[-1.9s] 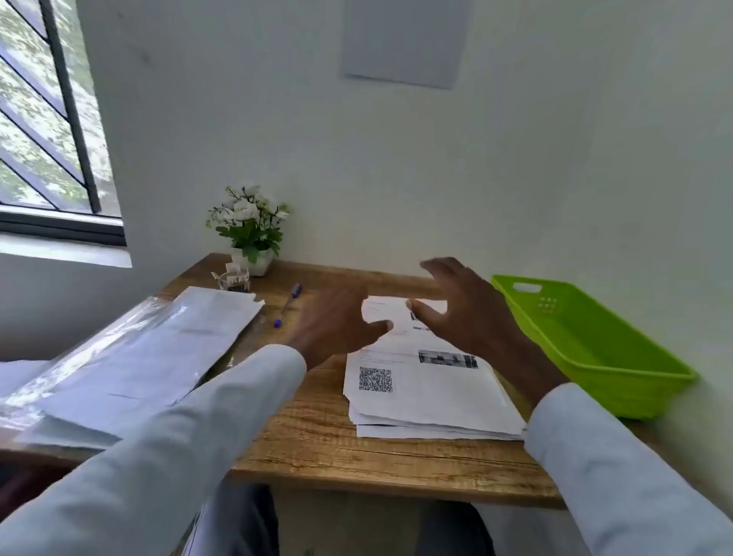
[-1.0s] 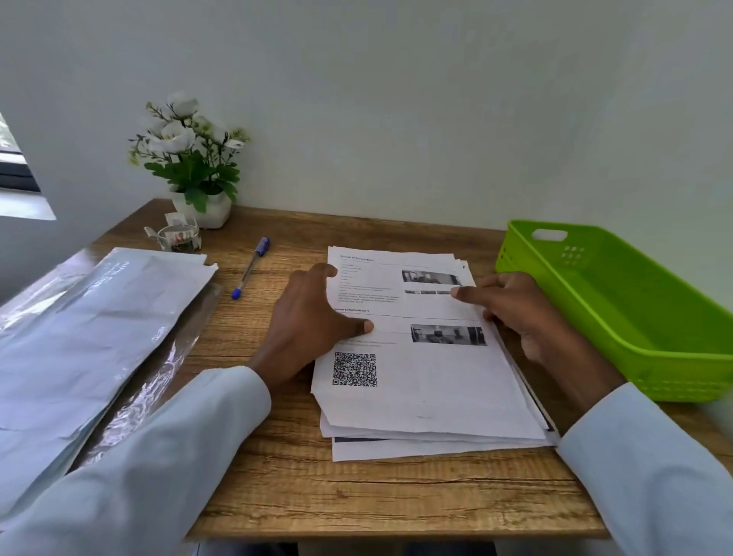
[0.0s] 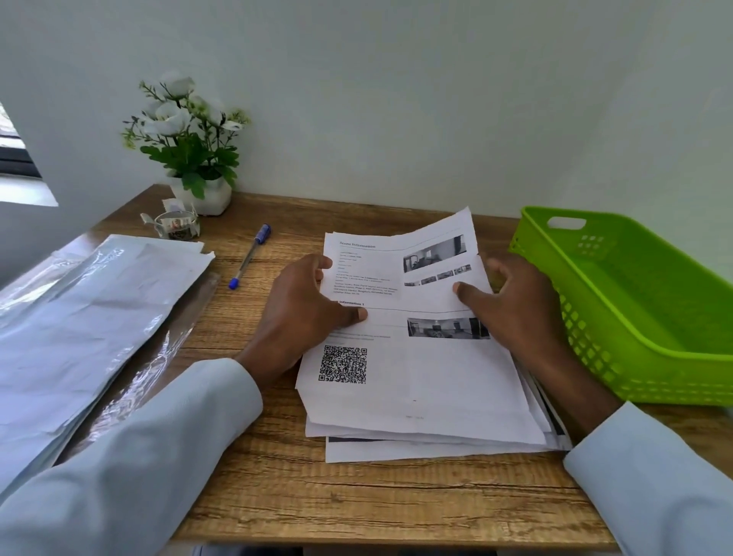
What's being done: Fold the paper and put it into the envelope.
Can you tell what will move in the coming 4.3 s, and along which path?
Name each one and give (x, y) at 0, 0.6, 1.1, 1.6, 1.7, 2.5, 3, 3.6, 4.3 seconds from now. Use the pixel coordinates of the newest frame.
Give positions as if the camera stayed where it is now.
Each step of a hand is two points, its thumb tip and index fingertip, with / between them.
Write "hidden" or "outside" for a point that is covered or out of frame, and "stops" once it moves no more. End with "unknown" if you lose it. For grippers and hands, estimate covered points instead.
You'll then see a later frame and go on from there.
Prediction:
printed paper sheet with QR code: (409, 323) (413, 280) (404, 282) (414, 290) (406, 286) (414, 271) (422, 306) (431, 266) (420, 238)
left hand: (368, 307)/(330, 257) (354, 267)/(351, 243) (339, 277)/(347, 243) (358, 292)/(361, 247) (353, 283)/(356, 249) (336, 277)/(350, 254) (321, 258)/(339, 236) (300, 253)/(332, 186) (343, 235)/(335, 206)
right hand: (458, 283)/(466, 262) (471, 271)/(465, 249) (464, 273)/(462, 249) (472, 261)/(469, 243) (463, 269)/(464, 243) (464, 274)/(458, 246) (476, 259)/(452, 252) (500, 242)/(471, 240) (519, 226)/(492, 208)

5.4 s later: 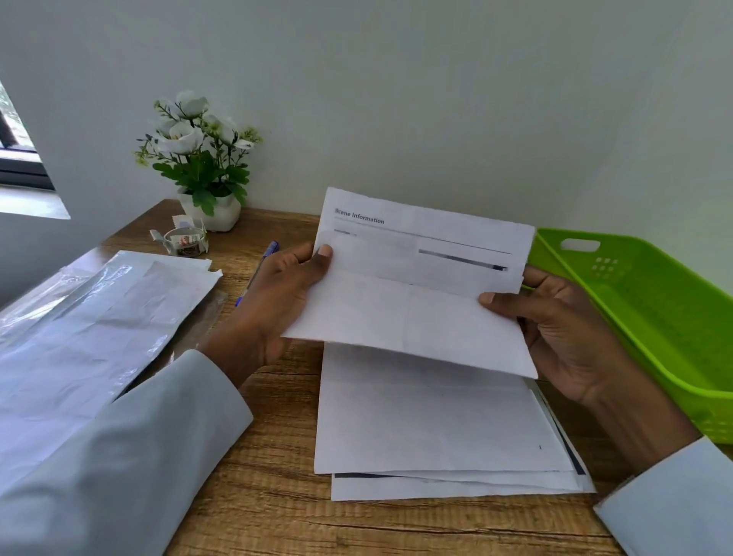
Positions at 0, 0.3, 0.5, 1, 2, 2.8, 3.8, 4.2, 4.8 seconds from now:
printed paper sheet with QR code: (415, 284) (420, 295) (422, 299) (409, 273) (353, 293) (406, 265) (453, 277) (439, 280) (457, 333)
white window envelope: (94, 330) (94, 330) (94, 330) (94, 330) outside (137, 360) (357, 275) (334, 263) (337, 243)
left hand: (331, 249)/(350, 246) (321, 261)/(342, 255) (313, 252)/(344, 259) (348, 271)/(345, 234) (204, 316)/(133, 275) (201, 290)/(194, 270) (319, 209)/(331, 198) (275, 216)/(290, 191) (256, 237)/(241, 209)
right hand: (487, 301)/(480, 265) (497, 285)/(493, 274) (495, 295)/(491, 277) (498, 259)/(473, 251) (407, 297)/(396, 272) (460, 269)/(452, 253) (484, 289)/(474, 265) (481, 256)/(447, 277) (438, 301)/(424, 281)

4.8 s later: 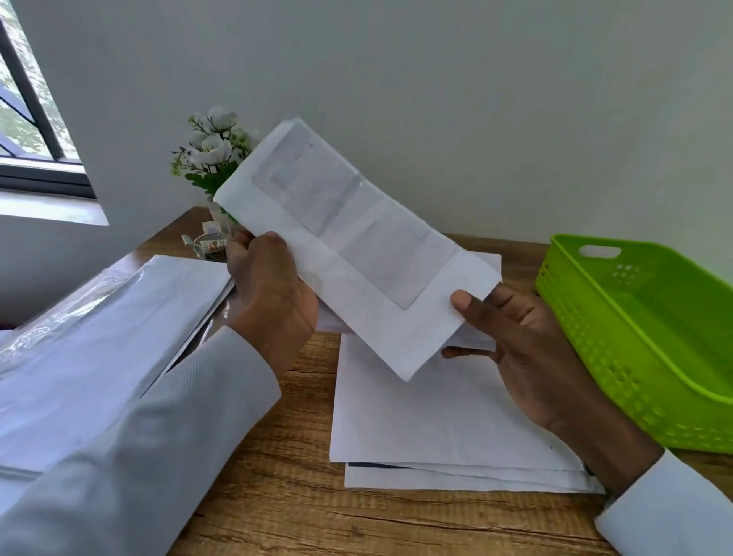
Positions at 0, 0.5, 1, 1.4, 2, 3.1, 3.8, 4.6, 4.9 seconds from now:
printed paper sheet with QR code: (472, 335) (361, 344) (457, 270) (458, 272) (328, 308) hidden (506, 240) (526, 241) (519, 237)
white window envelope: (357, 246) (377, 279) (292, 369) (333, 400) (352, 402) (377, 323) (356, 266) (291, 230) (286, 237)
left hand: (281, 241)/(268, 214) (282, 231)/(274, 208) (346, 235)/(355, 227) (418, 291)/(429, 283) (441, 289)/(458, 291) (444, 403)/(446, 252) (400, 323)/(377, 217) (356, 286)/(353, 186) (341, 294)/(338, 193)
right hand: (454, 303)/(440, 284) (476, 305)/(476, 309) (504, 267)/(488, 265) (458, 294)/(447, 292) (458, 300)/(428, 303) (458, 321)/(452, 313) (530, 260)/(559, 215) (581, 252)/(602, 224) (584, 251)/(600, 222)

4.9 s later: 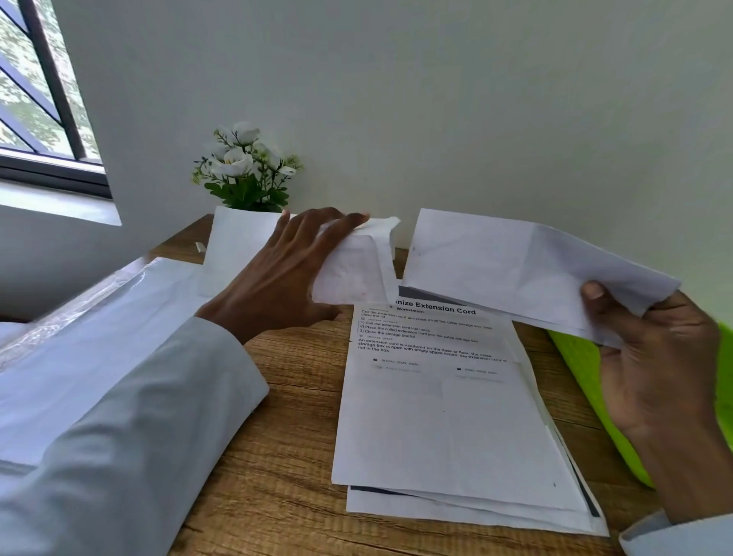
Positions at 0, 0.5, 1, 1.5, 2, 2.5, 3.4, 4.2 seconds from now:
printed paper sheet with QR code: (529, 269) (501, 290) (487, 308) (501, 302) hidden hidden hidden hidden
white window envelope: (307, 257) (309, 262) (347, 292) (370, 301) (391, 314) (380, 299) (416, 315) (400, 339)
left hand: (350, 312)/(354, 214) (358, 317)/(357, 212) (387, 349)/(412, 253) (420, 360)/(440, 261) (438, 377)/(465, 278) (443, 356)/(453, 247) (387, 328)/(398, 316) (382, 391)/(370, 395)
right hand: (593, 288)/(609, 261) (552, 303)/(560, 282) (500, 311)/(501, 296) (495, 319)/(505, 315) (480, 339)/(474, 325) (481, 312)/(473, 310) (472, 345)/(464, 338) (440, 400)/(450, 401)

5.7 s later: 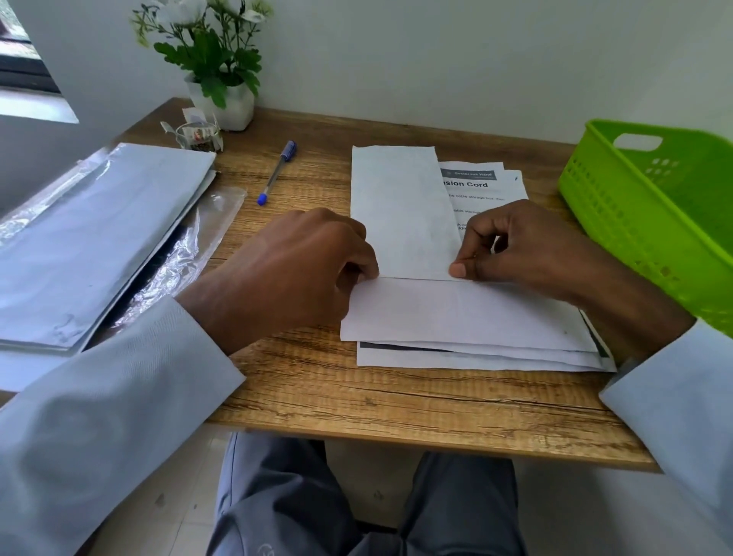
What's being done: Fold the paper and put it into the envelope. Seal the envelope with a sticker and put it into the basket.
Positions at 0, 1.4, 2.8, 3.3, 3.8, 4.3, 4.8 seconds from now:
white window envelope: (402, 211) (337, 194) (371, 194) (381, 226) (329, 222) (290, 154) (310, 241)
left hand: (354, 274)/(385, 266) (493, 52)/(467, 66) (272, 115)/(277, 118) (319, 173)/(294, 121) (360, 151)/(339, 159) (218, 119)/(236, 107) (313, 183)/(296, 187)
right hand: (446, 272)/(461, 268) (431, 150)/(419, 169) (454, 195)/(445, 181) (473, 175)/(464, 168) (401, 163)/(396, 160) (331, 155)/(325, 162) (316, 179)/(318, 185)

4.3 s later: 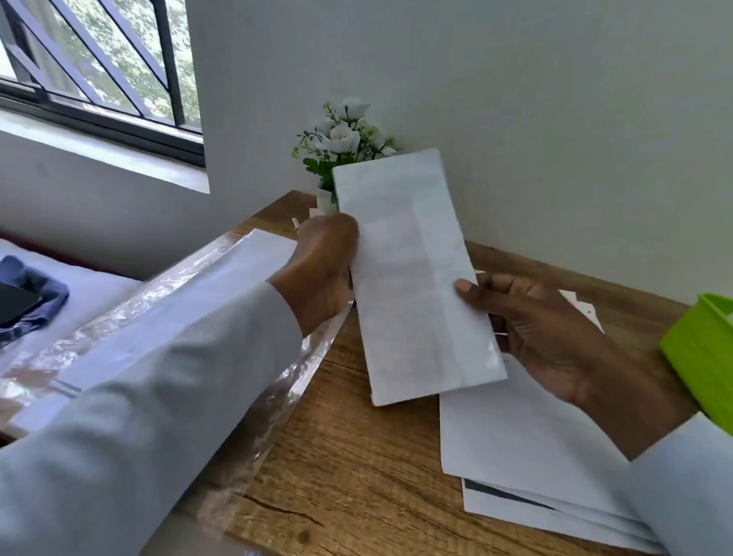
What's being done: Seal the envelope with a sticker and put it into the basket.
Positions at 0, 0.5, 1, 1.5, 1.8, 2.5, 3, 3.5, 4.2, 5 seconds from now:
white window envelope: (415, 275) (418, 360) (399, 372) (391, 375) (392, 374) (390, 377) (391, 377) (391, 375) (388, 370) (401, 358)
left hand: (356, 233)/(372, 224) (430, 306)/(410, 303) (419, 309)/(421, 296) (407, 309)/(395, 299) (407, 309)/(396, 302) (405, 311)/(400, 300) (411, 312)/(402, 299) (412, 313)/(412, 292) (414, 311)/(416, 295) (413, 313)/(404, 310)
right hand: (464, 291)/(445, 287) (437, 304)/(438, 310) (332, 224)/(317, 213) (299, 227)/(295, 219) (309, 228)/(303, 227) (307, 221)/(298, 229) (308, 222)/(292, 228) (312, 221)/(304, 231) (310, 219)/(300, 225) (389, 221)/(392, 208)

